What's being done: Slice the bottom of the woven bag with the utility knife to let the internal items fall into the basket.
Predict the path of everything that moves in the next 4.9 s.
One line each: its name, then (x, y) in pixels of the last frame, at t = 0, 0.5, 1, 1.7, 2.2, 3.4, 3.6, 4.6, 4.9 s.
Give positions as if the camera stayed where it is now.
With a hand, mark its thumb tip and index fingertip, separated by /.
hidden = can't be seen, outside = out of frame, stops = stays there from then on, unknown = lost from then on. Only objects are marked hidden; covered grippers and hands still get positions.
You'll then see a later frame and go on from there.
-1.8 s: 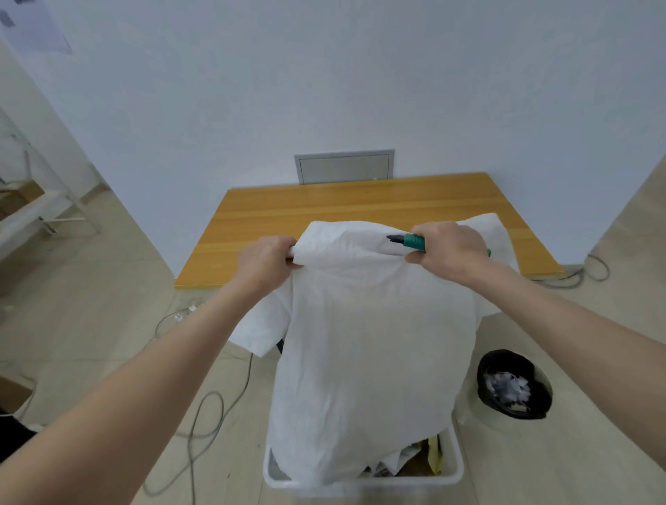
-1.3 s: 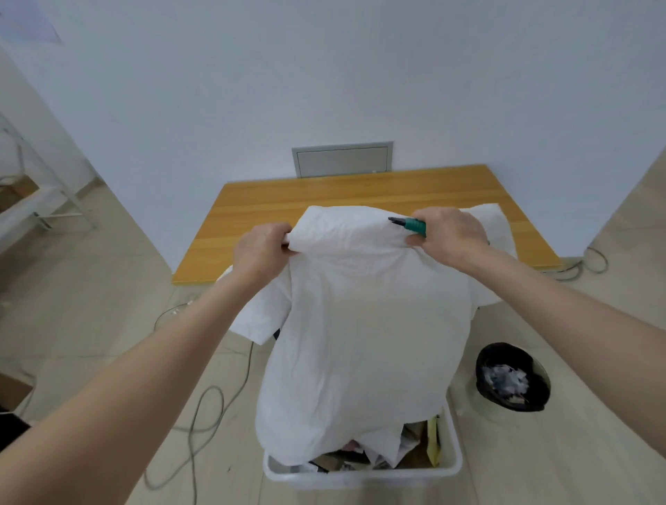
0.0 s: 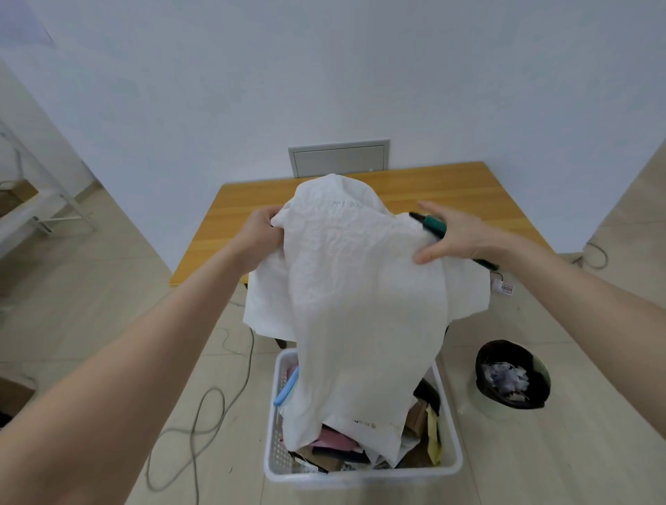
white woven bag: (362, 297) (355, 306) (353, 294) (352, 304) (359, 275) (378, 325) (365, 317) (354, 315) (359, 317)
green utility knife: (437, 228) (424, 230) (430, 213) (374, 246) (362, 258) (380, 279) (414, 246) (389, 253) (392, 245)
left hand: (291, 231)/(305, 229) (271, 245)/(274, 247) (272, 240)/(263, 240) (312, 245)/(319, 247) (310, 249)/(322, 244) (349, 304)/(329, 293) (334, 300)/(327, 279) (334, 281)/(327, 256) (338, 284)/(331, 258)
right hand: (413, 261)/(415, 202) (407, 245)/(421, 244) (411, 227)/(425, 234) (334, 250)/(353, 250) (361, 267)/(347, 237) (373, 289)/(356, 281) (383, 248)/(383, 236) (365, 270)/(365, 240) (366, 260)/(367, 238)

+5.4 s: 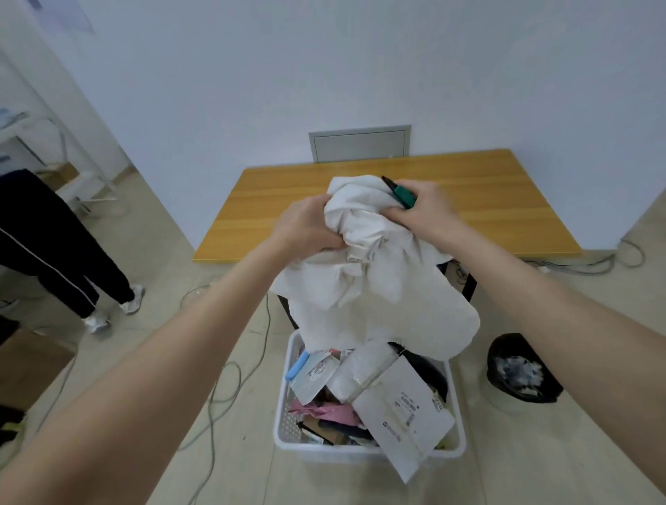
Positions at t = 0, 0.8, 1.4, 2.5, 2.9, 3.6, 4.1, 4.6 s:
white woven bag: (373, 273) (395, 303) (368, 293) (353, 351) (380, 336) (405, 317) (404, 314) (373, 328)
green utility knife: (405, 197) (434, 203) (410, 228) (394, 296) (422, 287) (423, 361) (414, 364) (454, 343)
left hand: (350, 240)/(343, 216) (363, 245)/(353, 216) (347, 227)/(348, 199) (325, 329)/(333, 269) (342, 337)/(337, 274) (349, 387)/(376, 355) (368, 392)/(389, 353) (347, 342)/(352, 333)
right hand: (380, 206)/(378, 187) (404, 217)/(406, 209) (368, 249)/(381, 190) (346, 310)/(377, 266) (373, 300)/(400, 260) (402, 362)/(393, 319) (399, 359)/(387, 321) (418, 339)/(437, 285)

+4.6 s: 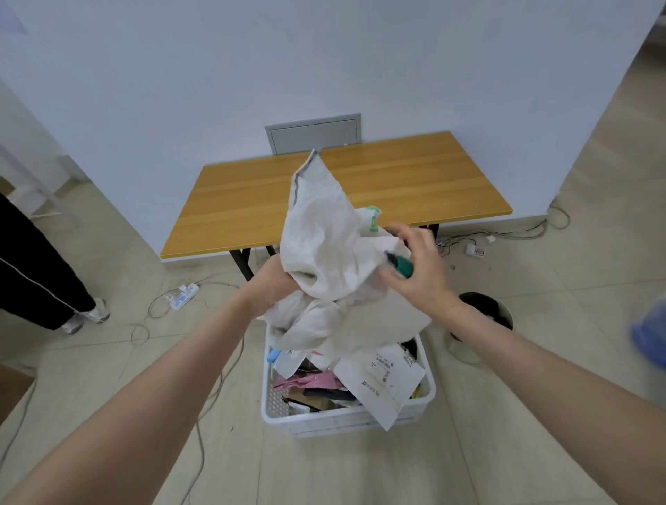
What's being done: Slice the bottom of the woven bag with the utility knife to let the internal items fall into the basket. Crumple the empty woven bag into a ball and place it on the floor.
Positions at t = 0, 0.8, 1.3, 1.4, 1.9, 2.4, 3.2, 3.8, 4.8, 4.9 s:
white woven bag: (338, 266) (332, 267) (358, 307) (363, 310) (406, 340) (457, 403) outside outside (358, 457) (357, 454)
green utility knife: (403, 267) (401, 316) (415, 320) (416, 324) (461, 343) (523, 396) (413, 473) outside (407, 426) (405, 426)
white mailer with barcode label: (380, 380) (380, 380) (380, 380) (380, 380) (380, 380) (380, 380) (380, 380) (380, 380) (382, 366) (384, 364)
left hand: (318, 281)/(322, 272) (310, 252)/(314, 244) (340, 271)/(334, 249) (344, 270)/(338, 254) (353, 273)/(360, 277) (438, 347)/(413, 328) (329, 441)/(319, 421) outside/(270, 497) (347, 426)/(344, 421) (347, 427)/(345, 421)
right hand: (375, 267)/(386, 223) (327, 311)/(329, 259) (343, 289)/(355, 265) (349, 289)/(361, 272) (398, 302)/(407, 287) (441, 367)/(445, 345) (338, 460)/(348, 429) outside/(294, 492) (393, 401)/(398, 408) (391, 403)/(397, 410)

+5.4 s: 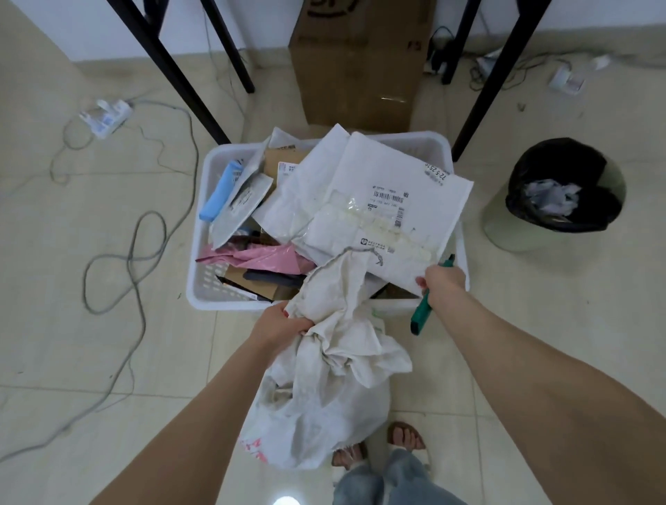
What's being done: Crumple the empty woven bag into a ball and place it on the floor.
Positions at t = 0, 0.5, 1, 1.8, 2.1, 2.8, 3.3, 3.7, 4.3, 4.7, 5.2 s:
white woven bag: (325, 364) (326, 373) (276, 442) hidden hidden hidden hidden hidden hidden outside outside
green utility knife: (426, 302) (427, 297) (380, 331) hidden hidden hidden hidden hidden hidden outside outside
white mailer with barcode label: (393, 211) (398, 214) (358, 220) (358, 220) (358, 220) hidden hidden hidden hidden hidden hidden
left hand: (316, 328)/(312, 314) (314, 329)/(313, 316) (277, 354)/(265, 332) unknown
right hand: (431, 273)/(429, 270) (410, 249)/(409, 257) (260, 361)/(271, 267) unknown

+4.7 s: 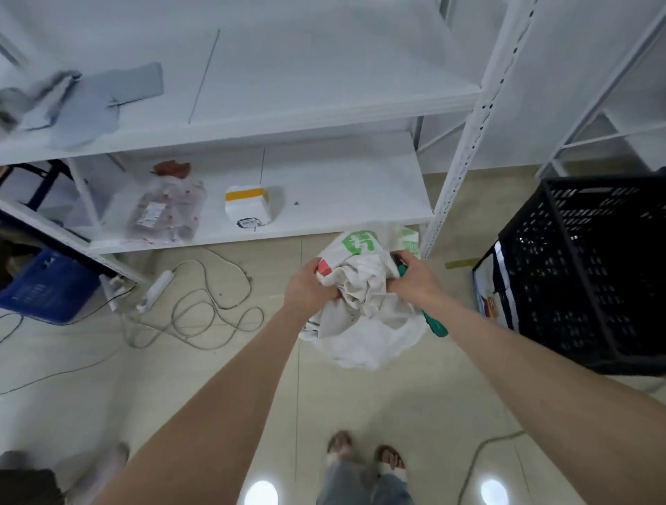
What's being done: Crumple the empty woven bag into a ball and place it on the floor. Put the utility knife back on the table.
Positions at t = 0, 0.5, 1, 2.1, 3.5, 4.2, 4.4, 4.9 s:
white woven bag: (362, 300) (362, 244) (368, 251) (359, 263) stops
green utility knife: (425, 310) (403, 261) (391, 242) (388, 270) (378, 242) (384, 350) (402, 449) outside
left hand: (336, 289)/(331, 274) (349, 243)/(346, 235) (363, 255)/(357, 249) (354, 276)/(346, 260) (350, 250)/(351, 245) (371, 298)/(380, 296) (399, 369)/(409, 365) outside
right hand: (377, 282)/(386, 257) (372, 234)/(382, 231) (384, 247)/(391, 235) (365, 270)/(361, 259) (373, 247)/(379, 246) (391, 322)/(399, 326) (412, 411)/(424, 416) outside

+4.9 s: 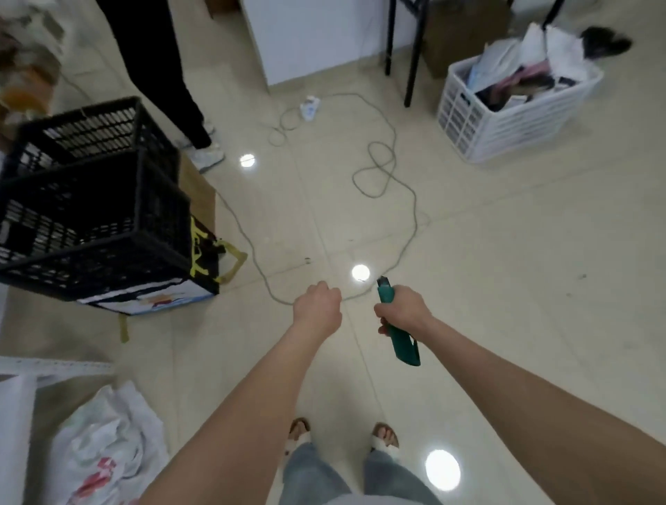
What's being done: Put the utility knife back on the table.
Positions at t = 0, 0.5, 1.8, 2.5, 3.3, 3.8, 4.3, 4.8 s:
green utility knife: (400, 329) (579, 258) outside outside outside outside outside outside
left hand: (330, 305)/(333, 294) (504, 229)/(508, 227) outside outside outside outside outside outside
right hand: (382, 311)/(384, 306) (592, 273)/(592, 263) outside outside outside outside outside outside

